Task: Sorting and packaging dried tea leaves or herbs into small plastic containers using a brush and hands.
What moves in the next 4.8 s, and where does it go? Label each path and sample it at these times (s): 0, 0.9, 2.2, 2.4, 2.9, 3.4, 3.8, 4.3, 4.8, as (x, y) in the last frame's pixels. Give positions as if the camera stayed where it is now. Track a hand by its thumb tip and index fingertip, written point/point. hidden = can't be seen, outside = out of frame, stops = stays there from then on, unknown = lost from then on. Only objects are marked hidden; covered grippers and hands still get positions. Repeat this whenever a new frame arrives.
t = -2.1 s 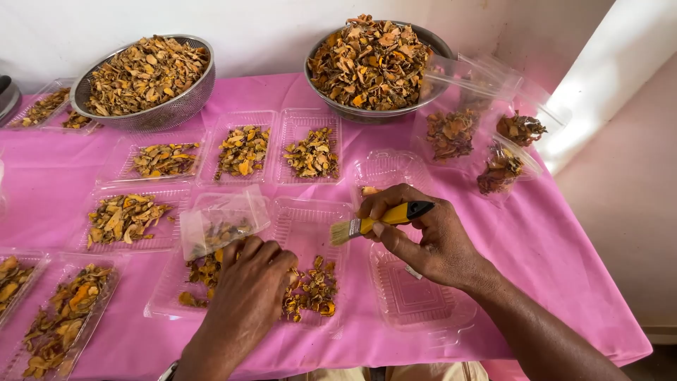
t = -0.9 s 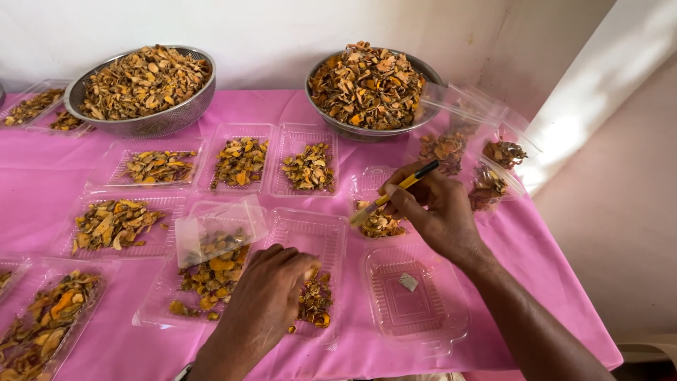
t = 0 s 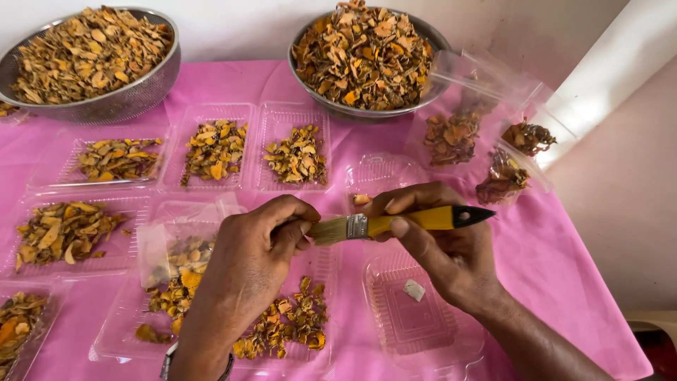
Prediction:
yellow-handled paintbrush: (400, 222) (417, 210) (412, 224) (414, 221) (465, 182) (476, 179) (458, 201) (407, 239) (380, 261)
small dried herb piece: (308, 236) (311, 226) (308, 229) (317, 228) (350, 226) hidden hidden hidden hidden
left hand: (306, 227)/(319, 225) (306, 230)/(311, 228) (301, 231)/(316, 224) (312, 230)/(318, 224) (347, 233)/(353, 228) (371, 212)/(372, 229) (284, 307)/(289, 297) (262, 302)/(269, 306) (268, 293)/(276, 283)
right hand: (397, 221)/(391, 208) (418, 209)/(411, 196) (411, 223)/(401, 204) (408, 221)/(400, 202) (459, 177)/(457, 168) (468, 172)/(467, 162) (444, 197)/(442, 182) (391, 244)/(383, 226) (370, 278)/(357, 263)

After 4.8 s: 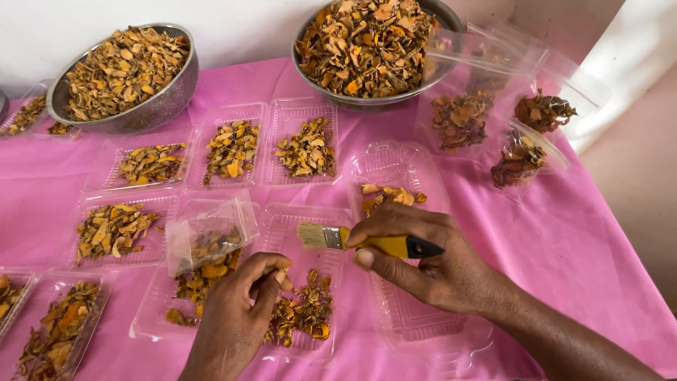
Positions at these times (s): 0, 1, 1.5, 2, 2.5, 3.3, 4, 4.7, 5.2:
yellow-handled paintbrush: (370, 242) (355, 265) (358, 262) (388, 232) (389, 213) (459, 155) (456, 162) (411, 209) (378, 259)
left hand: (281, 277)/(289, 268) (283, 281)/(288, 268) (284, 280)/(288, 264) (283, 277)/(292, 262) (284, 269)/(290, 257) (366, 198)/(380, 192) (339, 258)/(346, 251) (314, 334)/(318, 328) (294, 303)/(301, 299)
right hand: (359, 258)/(348, 245) (353, 282)/(337, 260) (361, 278)/(342, 259) (381, 231)/(368, 225) (380, 216)/(367, 203) (458, 144)/(446, 143) (453, 154)/(442, 151) (400, 208)/(392, 197) (370, 263)/(356, 252)

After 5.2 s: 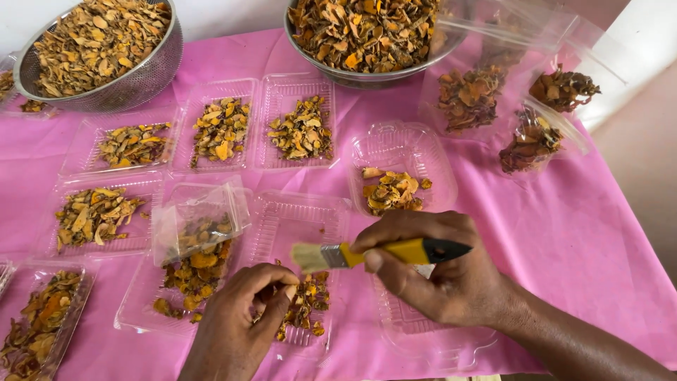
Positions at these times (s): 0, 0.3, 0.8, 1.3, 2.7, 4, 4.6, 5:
yellow-handled paintbrush: (381, 253) (362, 277) (356, 273) (445, 160) (354, 262) (435, 162) (421, 171) (373, 236)
small dried herb piece: (290, 288) (281, 280) (272, 275) hidden hidden hidden hidden hidden
small dried herb piece: hidden hidden hidden hidden hidden hidden (300, 294) (283, 267)
left hand: (289, 293)/(296, 290) (288, 283)/(294, 277) (273, 279)/(276, 270) (350, 215)/(351, 213) (285, 278)/(283, 277) (307, 301)/(315, 268) (296, 302)/(294, 297) (280, 272)/(275, 267)
right hand: (371, 258)/(356, 245) (354, 282)/(342, 272) (352, 279)/(338, 266) (444, 160)/(429, 149) (355, 275)/(337, 260) (429, 157)/(412, 152) (417, 169)/(403, 163) (365, 239)/(355, 237)

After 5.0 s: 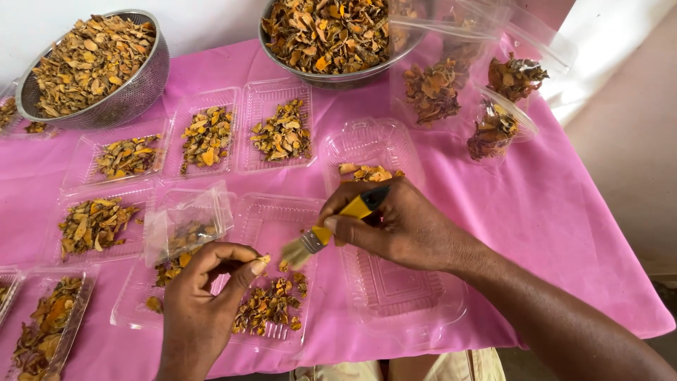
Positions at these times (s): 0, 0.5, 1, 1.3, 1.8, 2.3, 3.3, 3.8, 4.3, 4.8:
yellow-handled paintbrush: (335, 224) (387, 140) (382, 152) (364, 176) (330, 210) (394, 140) (375, 165) (370, 174) (319, 256) (334, 234)
small dried herb piece: hidden hidden (289, 261) (286, 260) (273, 247) (304, 207) hidden hidden hidden hidden
left hand: (261, 265)/(256, 261) (339, 202)/(339, 194) (287, 268)/(287, 260) (282, 266)/(284, 271) (270, 247)/(271, 241) (304, 212)/(302, 203) (301, 322)/(306, 296) (300, 301)/(301, 300) (254, 270)/(261, 270) (253, 249)/(263, 250)
right hand: (327, 227)/(319, 226) (384, 133)/(372, 133) (373, 149)/(363, 142) (356, 176)/(348, 167) (334, 220)/(320, 202) (394, 145)/(382, 135) (367, 169)/(358, 150) (362, 179)/(354, 161) (315, 265)/(298, 250) (338, 247)/(322, 231)

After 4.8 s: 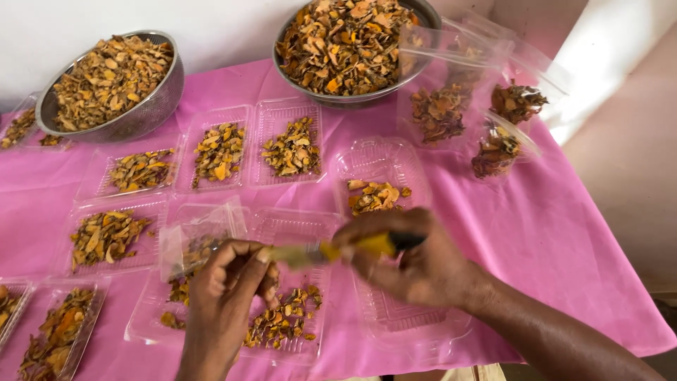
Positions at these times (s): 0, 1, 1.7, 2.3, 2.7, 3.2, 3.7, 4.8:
yellow-handled paintbrush: (347, 249) (392, 187) (341, 259) (434, 143) (424, 157) (397, 180) (339, 250) (416, 161)
left hand: (264, 263)/(274, 264) (273, 294)/(281, 269) (263, 264)/(267, 269) (349, 196)/(351, 198) (305, 259)/(305, 266) (294, 306)/(292, 297) (260, 272)/(266, 271) (300, 333)/(292, 297)
right hand: (351, 262)/(337, 247) (383, 184)/(373, 173) (338, 262)/(323, 254) (435, 137)/(426, 138) (418, 155)/(407, 145) (388, 177)/(379, 167) (334, 264)/(321, 245) (408, 165)/(399, 147)

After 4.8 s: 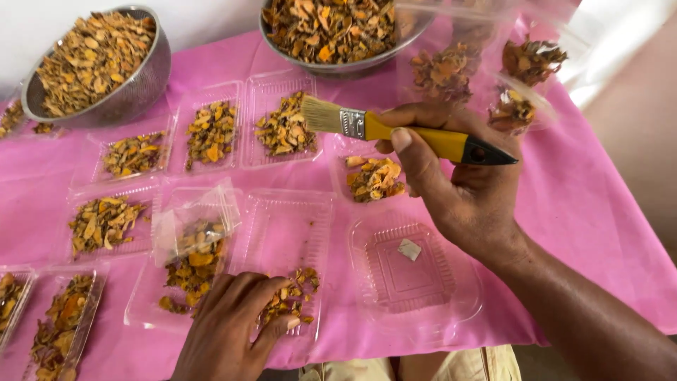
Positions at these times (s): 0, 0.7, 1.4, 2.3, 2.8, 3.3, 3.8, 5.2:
yellow-handled paintbrush: (407, 133) (375, 167) (312, 265) (356, 185) (402, 136) (328, 226) (328, 246) (388, 155)
small dried herb piece: hidden (269, 289) (253, 277) (266, 244) hidden hidden hidden hidden
left hand: (296, 318)/(288, 281) (265, 295)/(273, 283) (256, 271)/(269, 266) (262, 250)/(263, 239) (284, 258)/(287, 253) (264, 257)/(272, 257) (256, 252)/(261, 243) (284, 276)/(289, 253)
right hand: (398, 138)/(388, 118) (364, 170)/(354, 159) (310, 284)/(291, 266) (357, 199)/(343, 182) (391, 141)/(384, 126) (326, 240)/(311, 213) (324, 258)/(304, 238) (374, 160)/(370, 140)

